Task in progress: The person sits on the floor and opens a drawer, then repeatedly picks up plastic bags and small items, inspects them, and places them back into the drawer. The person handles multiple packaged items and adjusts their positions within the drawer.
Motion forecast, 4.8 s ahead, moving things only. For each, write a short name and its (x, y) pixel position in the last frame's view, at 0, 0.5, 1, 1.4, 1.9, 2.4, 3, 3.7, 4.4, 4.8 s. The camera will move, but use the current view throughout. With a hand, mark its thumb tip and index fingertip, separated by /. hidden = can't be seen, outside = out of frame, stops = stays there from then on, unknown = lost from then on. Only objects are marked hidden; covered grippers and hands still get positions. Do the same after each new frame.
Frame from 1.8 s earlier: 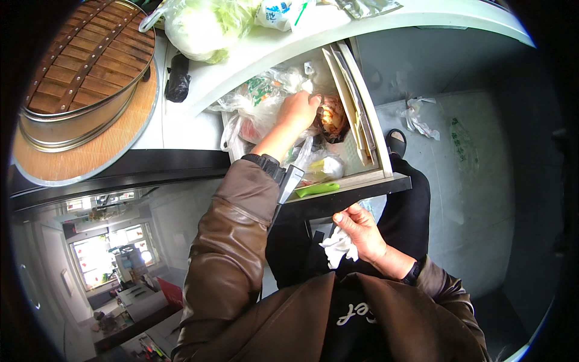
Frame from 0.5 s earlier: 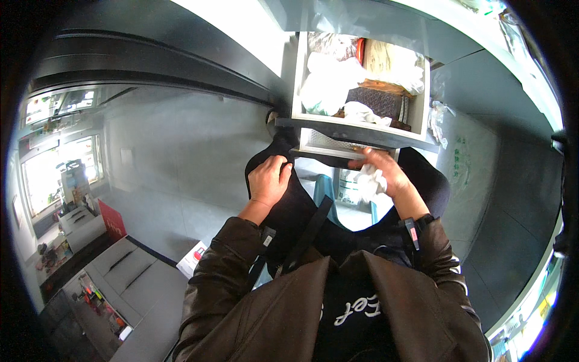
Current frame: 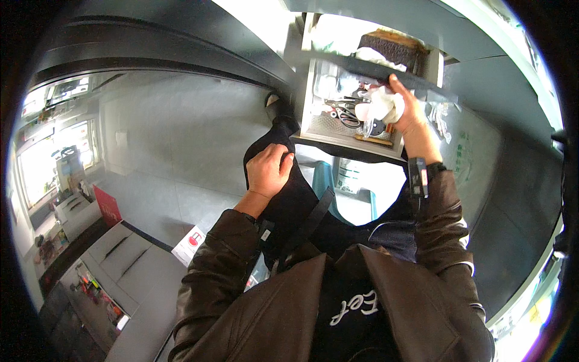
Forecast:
crumpled white tissue: (385, 105) (383, 137) (373, 120) (368, 85) (372, 76) (379, 130) (392, 115) (402, 118) (404, 117) (415, 105)
pink plastic bag with a red item: hidden (375, 66) (375, 66) (373, 64) (372, 64) (380, 82) (378, 74) (381, 70) (380, 81) (380, 76)
drawer with dark front holding cloths: (376, 71) (379, 34) stops
left hand: (291, 155)/(285, 153) (287, 147)/(281, 147) (286, 146)/(279, 145) (283, 146)/(277, 145) (284, 146)/(277, 146) (284, 146)/(277, 147) (283, 145)/(276, 146) (371, 78)/(382, 64) (372, 75)/(371, 67) (343, 78)/(361, 70)
right hand: (392, 78)/(378, 81) (389, 121)/(383, 116) (379, 109)/(374, 102) (372, 69)/(381, 59) (376, 62)/(373, 61) (388, 112)/(388, 114) (387, 89)/(387, 84) (401, 92)/(401, 86) (405, 94)/(407, 94) (417, 87)/(420, 83)

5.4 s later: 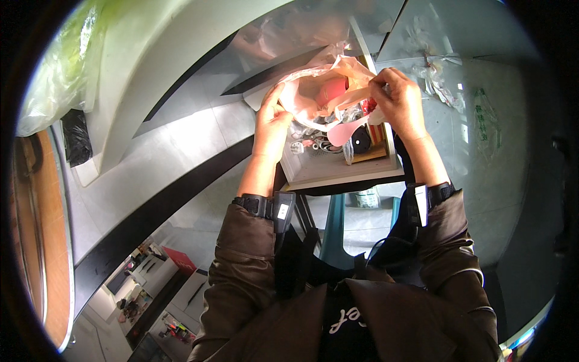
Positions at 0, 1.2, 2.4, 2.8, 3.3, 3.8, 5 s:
crumpled white tissue: (376, 116) (379, 118) (375, 114) (370, 119) (372, 115) (374, 141) (376, 128)
pink plastic bag with a red item: (326, 91) (329, 91) (321, 103) (322, 95) (334, 86) (328, 94) (331, 103)
left hand: (291, 116)/(285, 85) (303, 111)/(300, 78) (283, 123)/(271, 91) (326, 104)/(324, 99) (352, 105)/(337, 77) (321, 122)/(324, 121) (304, 87)/(307, 84)
right hand: (373, 84)/(377, 83) (365, 82)/(370, 74) (359, 81)/(359, 84) (358, 81)/(357, 82) (365, 78)/(364, 74) (351, 122)/(344, 97) (350, 100)/(354, 94)

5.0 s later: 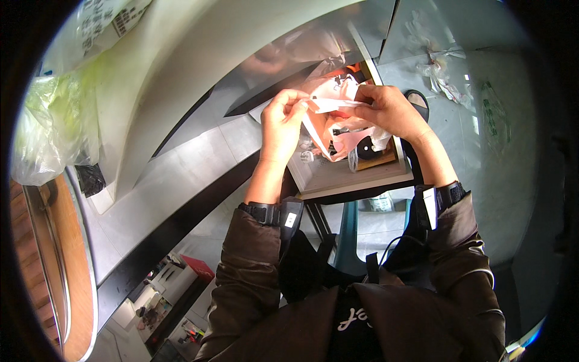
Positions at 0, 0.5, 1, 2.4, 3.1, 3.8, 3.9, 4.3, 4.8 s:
crumpled white tissue: (380, 138) (385, 112) (381, 135) hidden hidden hidden hidden hidden hidden
pink plastic bag with a red item: (335, 113) (337, 107) (338, 98) (343, 118) (342, 118) (342, 99) (342, 98) (346, 95) (340, 91)
left hand: (305, 101)/(308, 98) (298, 142)/(289, 108) (328, 107)/(330, 100) (333, 134)/(325, 119) (335, 136)/(331, 127) (330, 90)/(316, 86) (329, 86)/(313, 84) (324, 87)/(317, 87) (320, 97)/(314, 79)
right hand: (352, 112)/(356, 104) (366, 78)/(370, 83) (353, 107)/(348, 97) (337, 152)/(338, 142) (335, 147)/(332, 144) (338, 145)/(334, 141) (339, 145)/(333, 137) (340, 145)/(336, 137) (340, 141)/(340, 137)

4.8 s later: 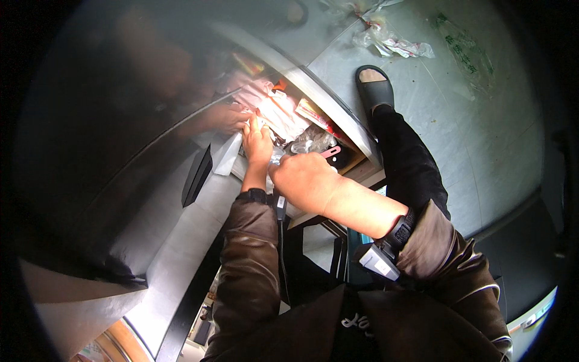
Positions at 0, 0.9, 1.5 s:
crumpled white tissue: hidden (322, 176) (270, 142)
pink plastic bag with a red item: (279, 116) (265, 136) (265, 136)
left hand: (267, 126)/(255, 110) (289, 269)/(274, 260) (286, 264)/(276, 257)
right hand: (288, 183)/(288, 177) (293, 161)/(290, 158) (257, 129)/(257, 128)

